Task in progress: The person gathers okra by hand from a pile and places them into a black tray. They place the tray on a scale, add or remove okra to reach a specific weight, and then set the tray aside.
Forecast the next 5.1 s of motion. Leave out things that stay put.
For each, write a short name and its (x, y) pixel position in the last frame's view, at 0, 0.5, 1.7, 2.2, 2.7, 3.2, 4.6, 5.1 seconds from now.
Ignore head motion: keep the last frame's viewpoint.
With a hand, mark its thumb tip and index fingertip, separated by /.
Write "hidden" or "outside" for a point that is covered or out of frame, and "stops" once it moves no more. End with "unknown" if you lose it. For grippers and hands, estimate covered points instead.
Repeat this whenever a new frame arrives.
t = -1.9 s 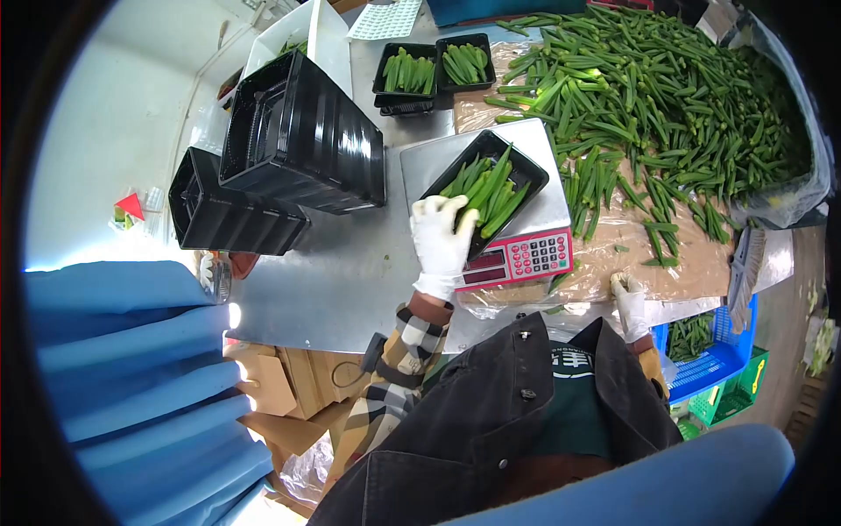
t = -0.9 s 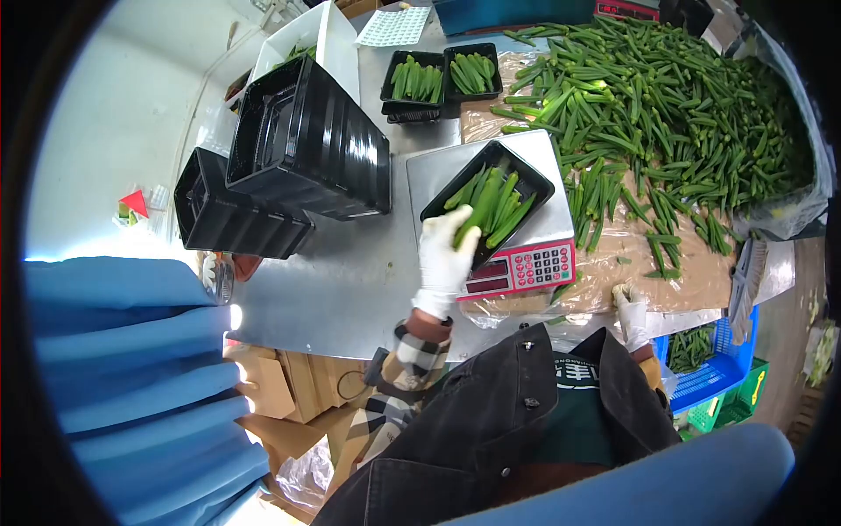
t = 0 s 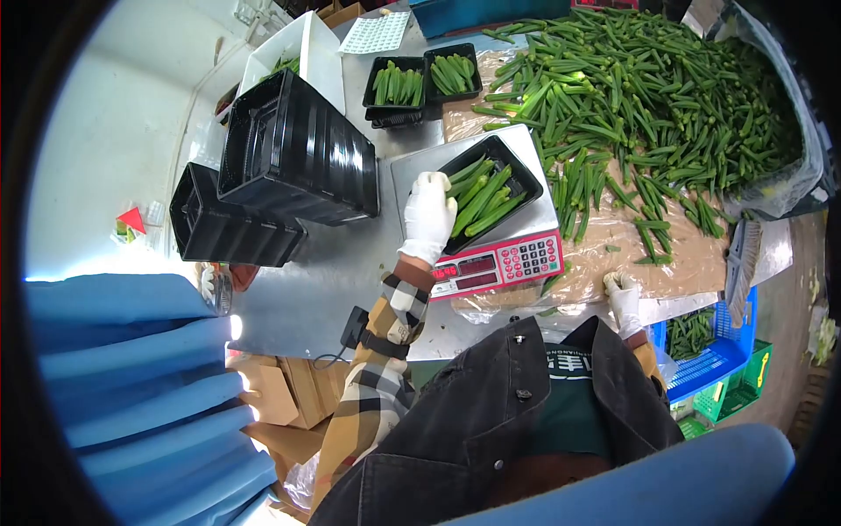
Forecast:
black plastic tray: (481, 195) (403, 82) stops
black plastic tray: hidden hidden hidden hidden (414, 98) (467, 186) stops
small okra pod: (453, 188) (339, 230) hidden hidden hidden hidden hidden hidden
left hand: (447, 197)/(444, 184) (361, 221)/(364, 218) (398, 79)/(395, 69) (269, 106)/(269, 105) (459, 141)/(460, 129) (550, 192)/(548, 172) (661, 240)/(669, 219) (577, 236)/(576, 220)
right hand: (606, 277)/(605, 282) (607, 279)/(605, 281) (608, 278)/(608, 279) (610, 276)/(609, 276) (607, 282)/(604, 282) (714, 226)/(714, 220) (662, 273)/(663, 253) (697, 242)/(700, 230)

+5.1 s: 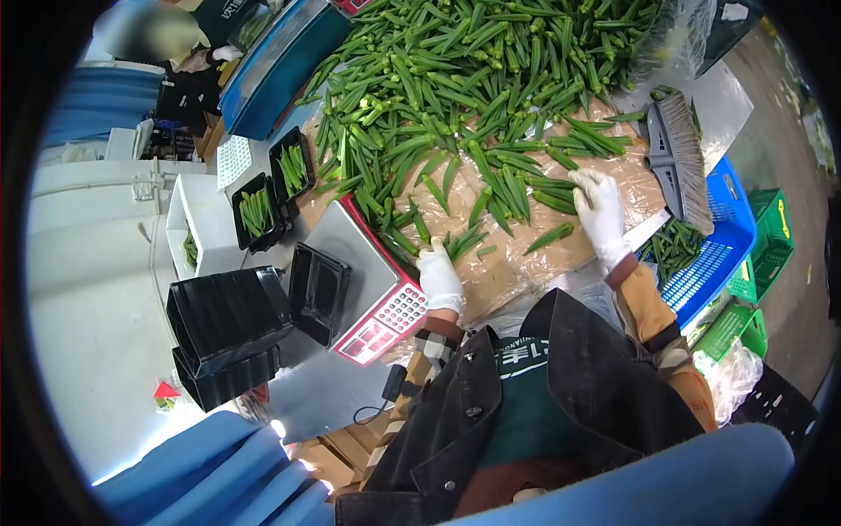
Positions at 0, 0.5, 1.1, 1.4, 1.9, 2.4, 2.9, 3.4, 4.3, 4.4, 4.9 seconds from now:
bunch of okra: (463, 243) (467, 239) (453, 205) (455, 198) (414, 172) (390, 184) (431, 190) (491, 222) (325, 288) stops
handful of okra: (555, 195) (549, 193) (551, 191) (557, 208) (599, 158) (593, 134) (533, 134) hidden hidden hidden hidden
left hand: (441, 261)/(434, 245) (460, 247)/(450, 235) (465, 211)/(452, 204) (463, 204)/(450, 189) (433, 176)/(428, 170) (412, 185)/(408, 178) (450, 192)/(442, 188) (441, 202)/(479, 191) (247, 327)/(266, 306) (246, 350)/(261, 330) (283, 355)/(291, 342)
right hand: (578, 191)/(575, 175) (557, 188)/(557, 167) (561, 206)/(566, 189) (564, 225)/(566, 204) (597, 177)/(601, 153) (596, 152)/(602, 130) (537, 159)/(550, 131) (488, 213)/(482, 202) (398, 242)/(389, 245) (486, 215)/(474, 215) (569, 228)/(560, 225)

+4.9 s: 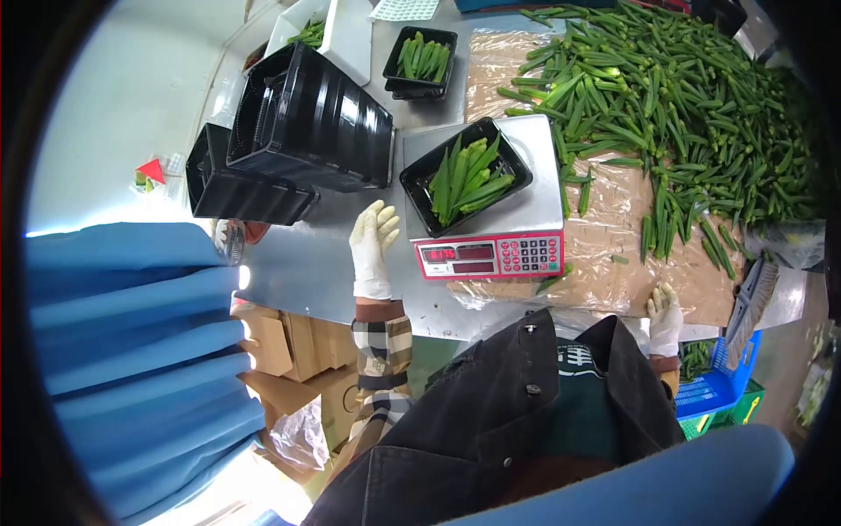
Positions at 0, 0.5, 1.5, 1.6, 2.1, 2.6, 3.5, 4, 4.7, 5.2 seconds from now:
black plastic tray: (465, 178) (488, 139) (491, 50) stops
black plastic tray: hidden hidden hidden hidden (298, 82) (463, 183) stops
bunch of okra: (465, 179) (488, 139) (491, 51) (491, 51) (491, 51) (491, 51) (491, 51) (491, 51) hidden hidden
small okra pod: (553, 279) (553, 279) (553, 279) (554, 281) (632, 255) (694, 265) hidden hidden hidden hidden
bunch of okra: hidden hidden hidden hidden hidden hidden (637, 215) (662, 220) (652, 243) (682, 183)
left hand: (369, 211)/(381, 204) (453, 175)/(459, 169) (285, 90)/(275, 81) (275, 95)/(273, 96) (352, 141)/(346, 139) (579, 217)/(589, 196) (641, 224)/(636, 219) (658, 233)/(670, 213) (641, 236)/(654, 229) (672, 185)/(682, 171)
right hand: (673, 291)/(665, 283) (655, 284)/(649, 280) (603, 280)/(605, 273) (579, 281)/(581, 269) (644, 271)/(642, 265) (708, 270)/(704, 264) (718, 243)/(724, 242) (741, 315)/(744, 304) (723, 254)/(730, 239) (712, 252)/(719, 243)

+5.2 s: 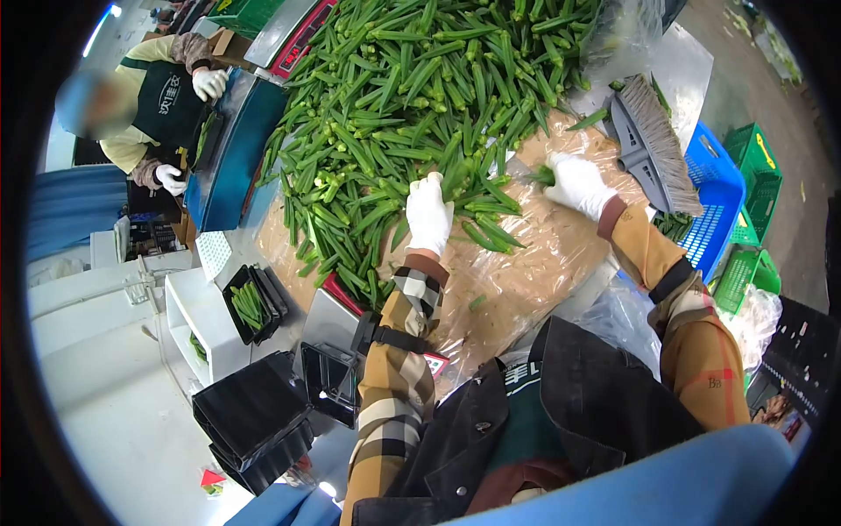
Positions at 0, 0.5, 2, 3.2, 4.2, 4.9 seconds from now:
bunch of okra: (451, 184) (478, 253) (432, 316) (305, 421) (312, 427) (312, 427)
handful of okra: (541, 176) (502, 182) (479, 225) hidden hidden hidden
left hand: (446, 197)/(436, 178) (459, 274)/(465, 247) (451, 308)/(448, 297) (325, 405)/(298, 381) (327, 409)/(319, 409) (315, 427)/(298, 422)
right hand: (548, 187)/(547, 167) (504, 195)/(503, 169) (502, 240)/(497, 227) (314, 407)/(312, 406) (435, 343)/(427, 342) (656, 296)/(661, 294)

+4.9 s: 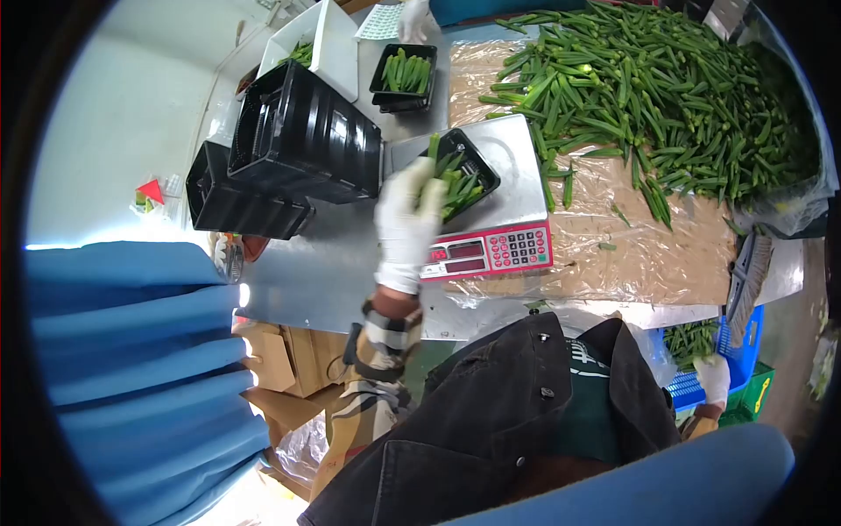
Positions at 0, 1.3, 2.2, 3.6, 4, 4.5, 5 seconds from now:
black plastic tray: (453, 178) (488, 190) (485, 190) (490, 189) (481, 87) (472, 56) (472, 56)
bunch of okra: (455, 181) (490, 185) (488, 191) (491, 190) (482, 86) (472, 56) (472, 56)
okra pod: hidden hidden hidden (642, 214) (633, 208) (631, 227) (640, 247)
left hand: (442, 188)/(432, 168) (446, 174)/(438, 156) (426, 198)/(420, 185) (442, 196)/(436, 190) (445, 108)/(449, 109) (393, 49)/(384, 30) (250, 111)/(245, 115)
right hand: (700, 357)/(700, 360) (529, 188)/(519, 153) (625, 239)/(623, 235) (633, 215)/(625, 204) (625, 201)/(622, 184) (622, 234)/(615, 217) (628, 244)/(625, 234)

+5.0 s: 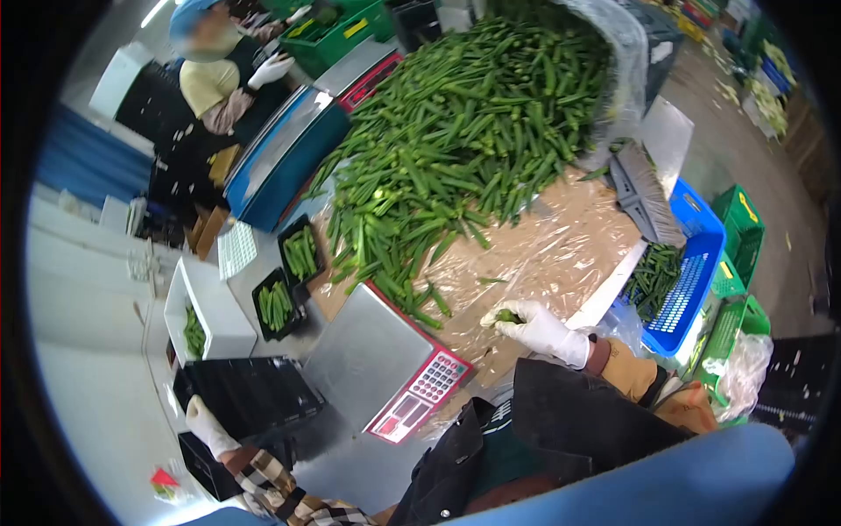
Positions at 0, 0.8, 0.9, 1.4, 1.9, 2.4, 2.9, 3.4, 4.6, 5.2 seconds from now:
a few okra pods: hidden hidden hidden hidden hidden hidden (496, 236) hidden (579, 241) (656, 247)
left hand: (193, 408)/(191, 411) (378, 251)/(364, 225) (410, 189)/(395, 167) (482, 158)/(459, 126) (507, 291)/(501, 254) (495, 341)/(490, 323) (490, 345)/(482, 334) (483, 363)/(476, 354) (487, 347)/(482, 338) (476, 339)/(473, 330)
right hand: (494, 325)/(486, 319) (523, 148)/(520, 123) (508, 121)/(507, 97) (498, 134)/(491, 115) (533, 262)/(511, 246) (586, 269)/(573, 254) (500, 245)/(496, 221) (469, 228)/(477, 214) (571, 253)/(566, 239) (648, 257)/(643, 245)

